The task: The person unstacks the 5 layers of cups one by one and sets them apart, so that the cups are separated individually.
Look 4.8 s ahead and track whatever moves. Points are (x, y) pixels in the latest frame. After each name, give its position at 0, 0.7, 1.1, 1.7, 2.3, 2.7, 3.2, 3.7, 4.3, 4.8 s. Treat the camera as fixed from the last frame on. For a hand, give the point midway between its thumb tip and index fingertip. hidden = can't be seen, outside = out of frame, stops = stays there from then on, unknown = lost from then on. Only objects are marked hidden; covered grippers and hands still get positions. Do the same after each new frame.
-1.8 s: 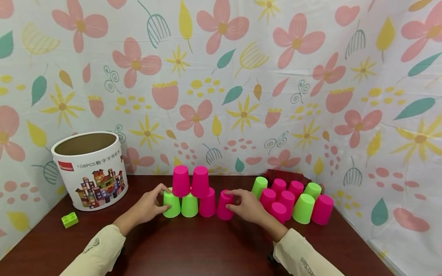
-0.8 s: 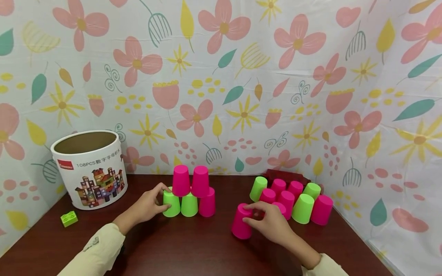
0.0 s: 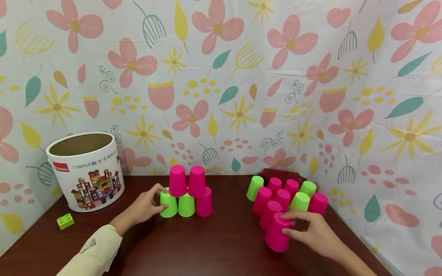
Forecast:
pink plastic cup: (279, 232) (297, 223) (293, 219) (290, 217) stops
pink plastic cup: (197, 182) (197, 182) (197, 182) (197, 182) (197, 182) (197, 182) (197, 182) (197, 181) (198, 182) (216, 196)
right hand: (289, 224) (305, 215) (303, 214) (304, 209) (288, 195) (254, 194) (224, 184) (207, 177) (206, 178) (225, 192)

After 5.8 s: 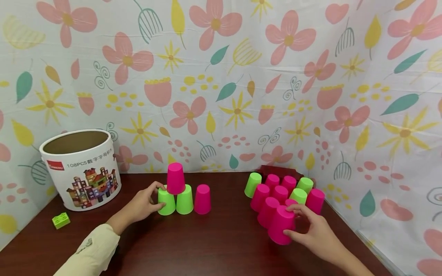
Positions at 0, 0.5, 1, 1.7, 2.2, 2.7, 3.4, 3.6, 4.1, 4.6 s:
pink plastic cup: (282, 225) (308, 221) (317, 218) (309, 218) (307, 217) stops
right hand: (291, 219) (321, 217) (327, 212) (319, 214) (319, 213) (318, 203) (266, 191) (248, 186) (204, 175) (179, 172)

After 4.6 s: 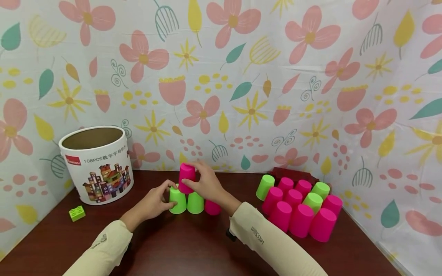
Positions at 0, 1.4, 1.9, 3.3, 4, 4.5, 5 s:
pink plastic cup: (186, 178) (252, 227) (290, 240) (356, 238) (347, 222) stops
right hand: (191, 172) (260, 221) (295, 234) (359, 229) (362, 219) (323, 193) (256, 189)

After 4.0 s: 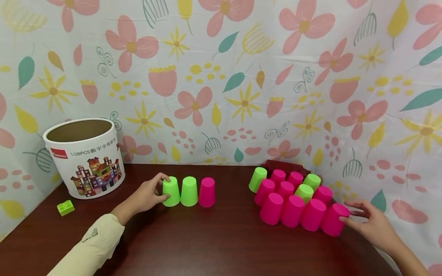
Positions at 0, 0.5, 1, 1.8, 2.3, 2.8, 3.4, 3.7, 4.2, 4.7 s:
pink plastic cup: (207, 192) (207, 192) (207, 192) (204, 194) (221, 186) (236, 178) (241, 181) (242, 181) (242, 177) (242, 177)
right hand: (351, 210) (314, 185) (248, 182) (209, 185) (225, 180) (244, 174) (250, 176) (251, 176) (238, 170) (209, 182)

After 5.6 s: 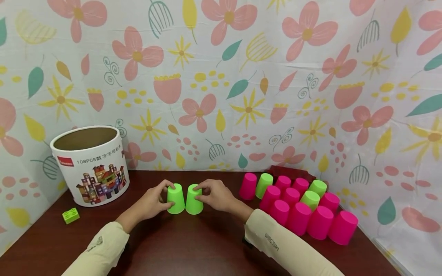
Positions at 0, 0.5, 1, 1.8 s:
green plastic cup: (194, 199) (208, 201) (225, 202) (243, 201)
right hand: (202, 195) (215, 195) (235, 195) (254, 195)

